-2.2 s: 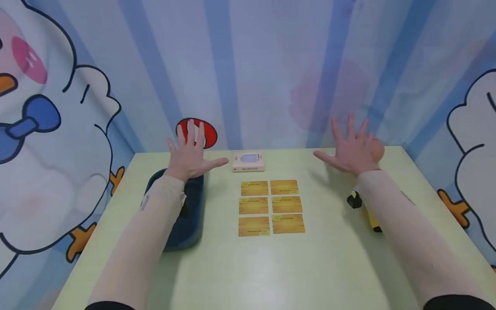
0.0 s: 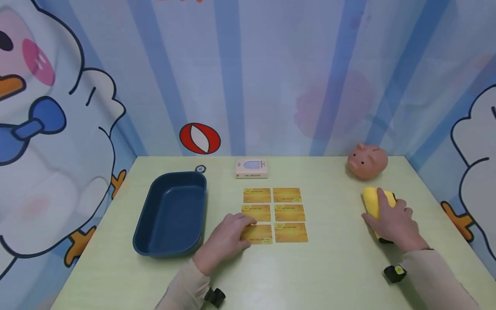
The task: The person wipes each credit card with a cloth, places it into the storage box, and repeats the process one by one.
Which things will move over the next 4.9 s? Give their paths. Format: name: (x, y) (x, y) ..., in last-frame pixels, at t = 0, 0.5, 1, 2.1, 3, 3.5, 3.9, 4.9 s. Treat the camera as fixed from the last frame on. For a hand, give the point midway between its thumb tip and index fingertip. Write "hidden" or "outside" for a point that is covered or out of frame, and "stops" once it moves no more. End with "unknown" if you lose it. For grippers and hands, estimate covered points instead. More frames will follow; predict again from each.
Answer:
gold credit card: (257, 234) (256, 237) (256, 236) (262, 225) (268, 184) (268, 186) hidden hidden
folded yellow cloth: (379, 212) (378, 211) (376, 210) (362, 195) (315, 177) (283, 177) (275, 181) (276, 178)
left hand: (252, 227) (253, 228) (252, 230) (256, 212) (260, 179) (262, 180) (265, 179) (263, 175)
right hand: (362, 198) (362, 199) (363, 199) (347, 181) (303, 166) (277, 176) (267, 185) (265, 183)

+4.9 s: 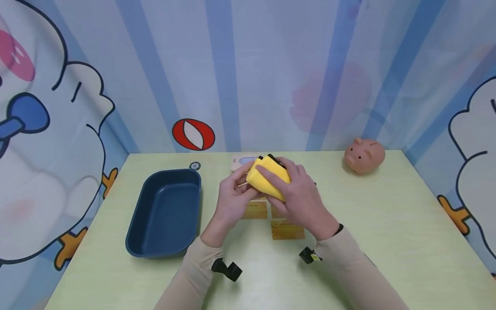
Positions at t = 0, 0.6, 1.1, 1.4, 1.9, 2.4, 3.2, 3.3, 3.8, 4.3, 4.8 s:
gold credit card: hidden (256, 176) (259, 174) (262, 173) (265, 177) (265, 181) (268, 178) (268, 178) (267, 178) hidden hidden
folded yellow cloth: (270, 178) (278, 174) (288, 170) (299, 165) (303, 164) (302, 164) (302, 165) (302, 165) (296, 168) (277, 180) (271, 184)
right hand: (260, 180) (269, 174) (279, 170) (287, 166) (291, 164) (291, 163) (291, 164) (290, 164) (286, 168) (268, 182) (260, 186)

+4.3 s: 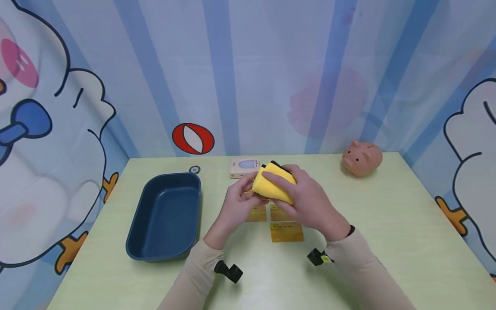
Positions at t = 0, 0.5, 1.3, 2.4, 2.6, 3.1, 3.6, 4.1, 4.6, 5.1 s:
gold credit card: hidden hidden (254, 184) (261, 179) (262, 179) (257, 180) (215, 168) (171, 172) (178, 195) (182, 198)
folded yellow cloth: (275, 183) (269, 187) (273, 182) (289, 175) (292, 173) (304, 167) stops
left hand: (262, 180) (260, 179) (258, 176) (251, 174) (252, 176) (245, 176) (209, 163) (171, 167) (177, 186) (179, 189)
right hand: (267, 185) (259, 189) (265, 183) (279, 176) (282, 174) (292, 167) stops

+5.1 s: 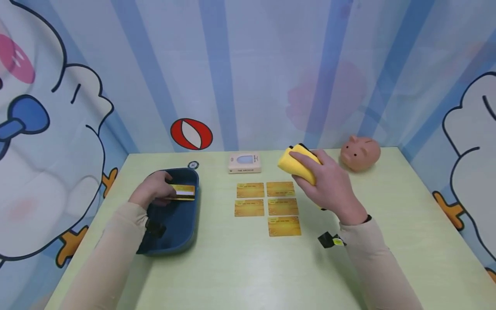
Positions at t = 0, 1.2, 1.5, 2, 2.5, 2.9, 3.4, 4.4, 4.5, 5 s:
left hand: (178, 184) (179, 177) (198, 165) (241, 177) (254, 196) (247, 200) (245, 201) stops

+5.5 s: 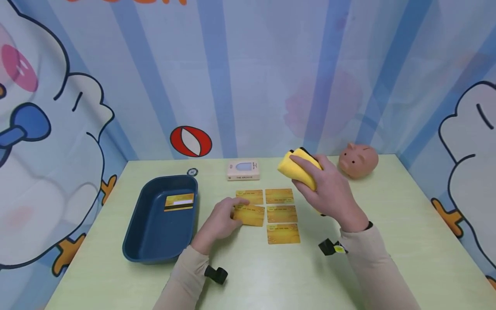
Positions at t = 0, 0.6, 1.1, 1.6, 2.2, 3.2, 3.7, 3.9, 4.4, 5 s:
gold credit card: (249, 215) (254, 197) (257, 189) hidden hidden (252, 182) stops
folded yellow cloth: (301, 170) (301, 169) (279, 180) (265, 191) (262, 192) (275, 182) (280, 179) (283, 178) (292, 173) (296, 171)
left hand: (245, 208) (251, 192) (256, 183) (261, 187) (259, 185) (249, 176) (245, 175) (244, 175) (245, 175) (248, 179)
right hand: (289, 170) (290, 169) (271, 180) (258, 193) (254, 194) (268, 184) (273, 181) (275, 180) (283, 174) (286, 172)

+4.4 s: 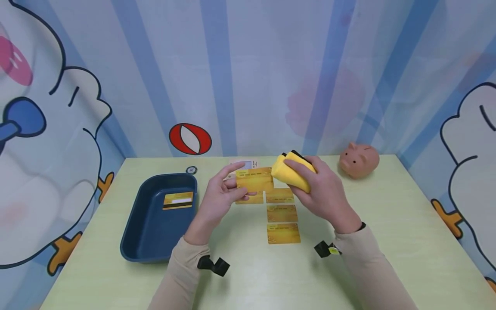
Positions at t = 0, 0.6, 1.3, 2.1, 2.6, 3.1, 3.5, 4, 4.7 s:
folded yellow cloth: (294, 172) (297, 170) (295, 171) (286, 178) (270, 190) (262, 194) (265, 191) (271, 187) (282, 181)
left hand: (246, 173) (248, 178) (252, 182) (258, 183) (261, 186) (258, 184) (254, 183) (250, 179) (245, 178)
right hand: (284, 173) (287, 171) (286, 171) (277, 179) (262, 192) (254, 196) (257, 192) (263, 188) (273, 183)

